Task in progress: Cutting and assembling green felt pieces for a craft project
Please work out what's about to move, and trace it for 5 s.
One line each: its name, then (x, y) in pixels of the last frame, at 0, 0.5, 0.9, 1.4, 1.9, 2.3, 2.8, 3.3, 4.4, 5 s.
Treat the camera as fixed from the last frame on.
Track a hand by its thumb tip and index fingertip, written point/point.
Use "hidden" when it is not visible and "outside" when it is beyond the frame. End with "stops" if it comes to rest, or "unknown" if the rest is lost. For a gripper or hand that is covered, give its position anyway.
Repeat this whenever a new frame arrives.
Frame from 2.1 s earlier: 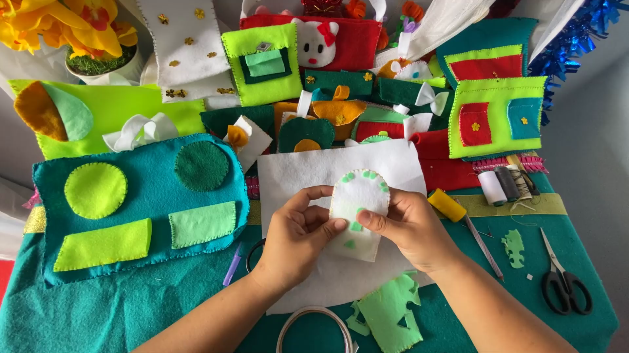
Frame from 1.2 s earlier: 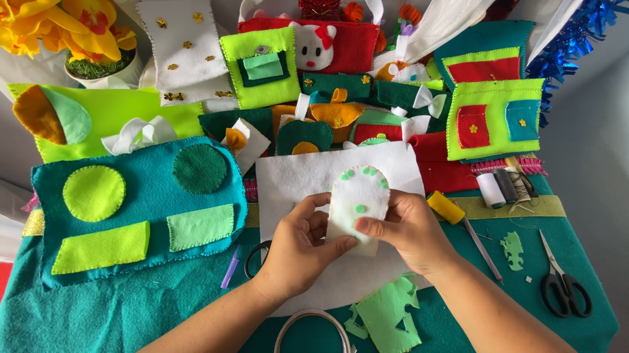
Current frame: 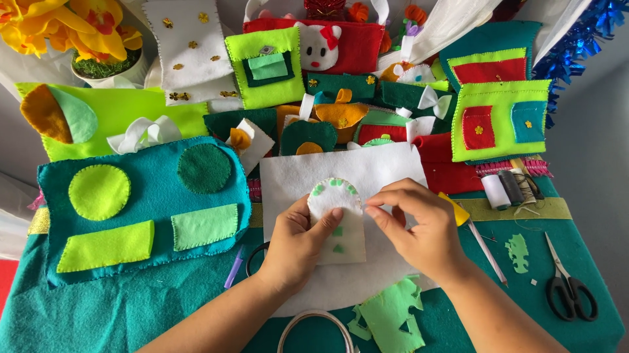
left hand: (340, 210)/(345, 198) (351, 223)/(339, 192) stops
right hand: (370, 210)/(369, 205) (362, 217)/(362, 212) (360, 219)/(362, 215) (367, 220)/(368, 217) (362, 221)/(368, 219) (367, 218)/(370, 216) (366, 223)/(369, 217) (373, 216)/(374, 219) (361, 221)/(367, 221) (364, 218)/(365, 218)

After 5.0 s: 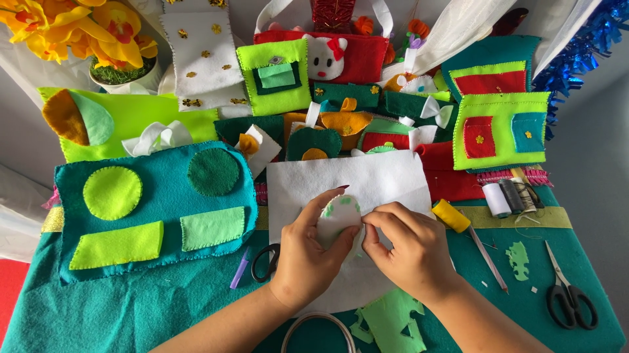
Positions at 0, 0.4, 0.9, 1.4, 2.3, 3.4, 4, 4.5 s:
white felt pouch with green decorations: (340, 225) (340, 225) (344, 227) (342, 227) (341, 226) (336, 231) (334, 238) (335, 238)
right hand: (367, 222)/(367, 222) (362, 225)/(365, 224) (368, 226)/(372, 225) (363, 227)/(370, 225) (369, 224)/(372, 223) (437, 204)/(434, 199) (532, 274)/(527, 274) (466, 283)/(465, 271)

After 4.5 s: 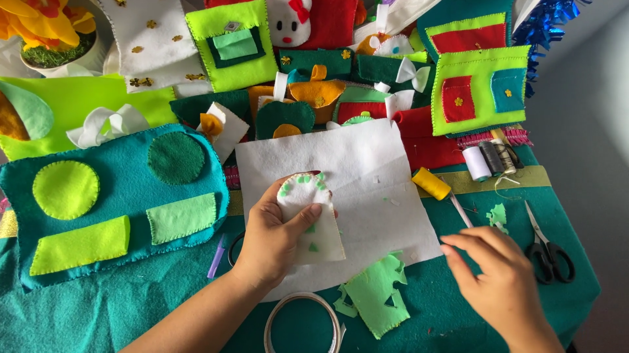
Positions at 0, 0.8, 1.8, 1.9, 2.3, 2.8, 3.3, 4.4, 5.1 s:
white felt pouch with green decorations: (312, 218) (311, 216) (311, 219) (311, 219) (311, 218) (311, 218) (311, 218) (312, 217) (288, 201)
left hand: (321, 207)/(313, 181) (323, 205)/(313, 179) (321, 207)/(312, 181) (322, 207)/(313, 181) (321, 206)/(312, 181) (320, 206)/(311, 179) (320, 206)/(311, 178) (320, 207)/(311, 179) (295, 187)/(285, 163)
right hand: (446, 251)/(445, 239) (396, 181)/(397, 186) (409, 194)/(405, 197) (402, 192)/(404, 193) (391, 194)/(385, 190) (506, 220)/(493, 217) (468, 263)/(463, 243) (423, 271)/(416, 239) (504, 222)/(509, 223)

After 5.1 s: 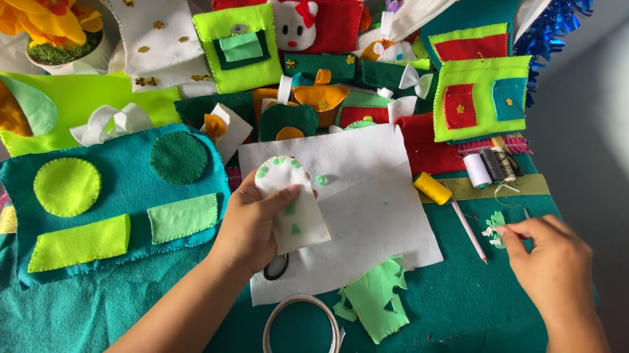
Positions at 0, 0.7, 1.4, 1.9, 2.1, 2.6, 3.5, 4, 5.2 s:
white felt pouch with green decorations: (292, 203) (271, 193) (316, 226) stops
left hand: (299, 189)/(289, 165) (278, 177)/(261, 158) (326, 217)/(319, 189) (329, 217)/(319, 185) (329, 218)/(319, 186) (331, 218)/(322, 185) (331, 219)/(321, 189) (326, 214)/(312, 185) (330, 219)/(318, 189)
right hand: (505, 229)/(510, 230) (352, 224)/(349, 223) (356, 202)/(355, 202) (339, 204)/(338, 202) (340, 205)/(339, 203) (344, 202)/(350, 198) (386, 206)/(385, 209) (369, 212)/(359, 213) (365, 215)/(362, 214)

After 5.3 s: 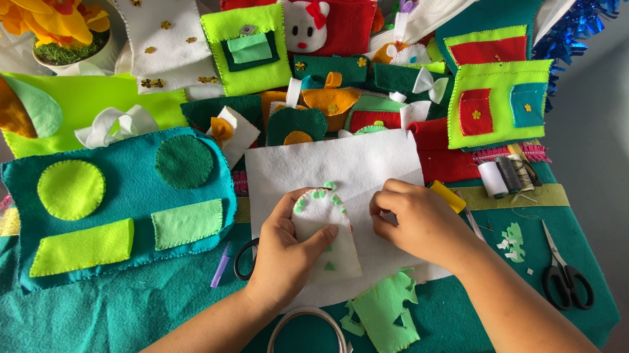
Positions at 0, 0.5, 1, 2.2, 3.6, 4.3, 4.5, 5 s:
left hand: (337, 227)/(325, 195) (339, 228)/(325, 197) (341, 228)/(327, 196) (340, 227)/(326, 193) (340, 226)/(323, 190) (345, 230)/(316, 187) (345, 230)/(316, 188) (348, 234)/(320, 187)
right hand: (376, 221)/(380, 221) (353, 217)/(351, 217) (350, 217)/(351, 216) (350, 216)/(353, 214) (357, 218)/(361, 221) (348, 219)/(348, 222) (348, 219)/(350, 223) (356, 217)/(358, 224)

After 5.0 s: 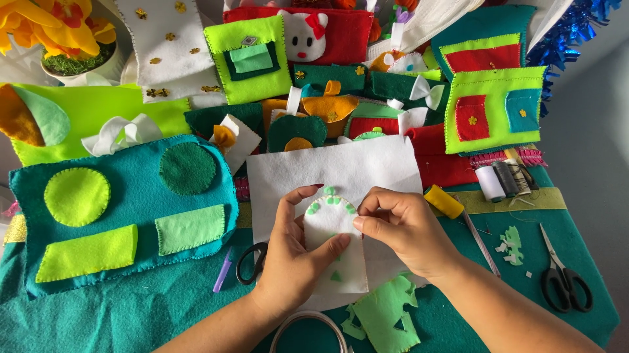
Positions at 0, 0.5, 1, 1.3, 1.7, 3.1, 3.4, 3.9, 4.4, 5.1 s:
white felt pouch with green decorations: (334, 242) (334, 241) (333, 238) (341, 229) (339, 229) (342, 263) stops
small mint green felt piece: (331, 190) (331, 190) (331, 190) hidden hidden hidden hidden hidden (259, 155) (245, 149)
left hand: (347, 238)/(319, 192) (348, 238)/(318, 191) (347, 237)/(318, 190) (330, 222)/(336, 215) (330, 221)/(333, 207) (323, 220)/(330, 194) (324, 213)/(326, 203) (321, 212)/(323, 206) (257, 163)/(246, 151) (243, 160)/(215, 149)
right hand: (355, 221)/(357, 228) (362, 214)/(364, 230) (353, 216)/(357, 226) (363, 204)/(364, 214) (361, 206)/(364, 216) (389, 185)/(387, 192) (392, 187)/(389, 197) (331, 277)/(329, 276) (238, 275)/(284, 265) (251, 265)/(273, 245)

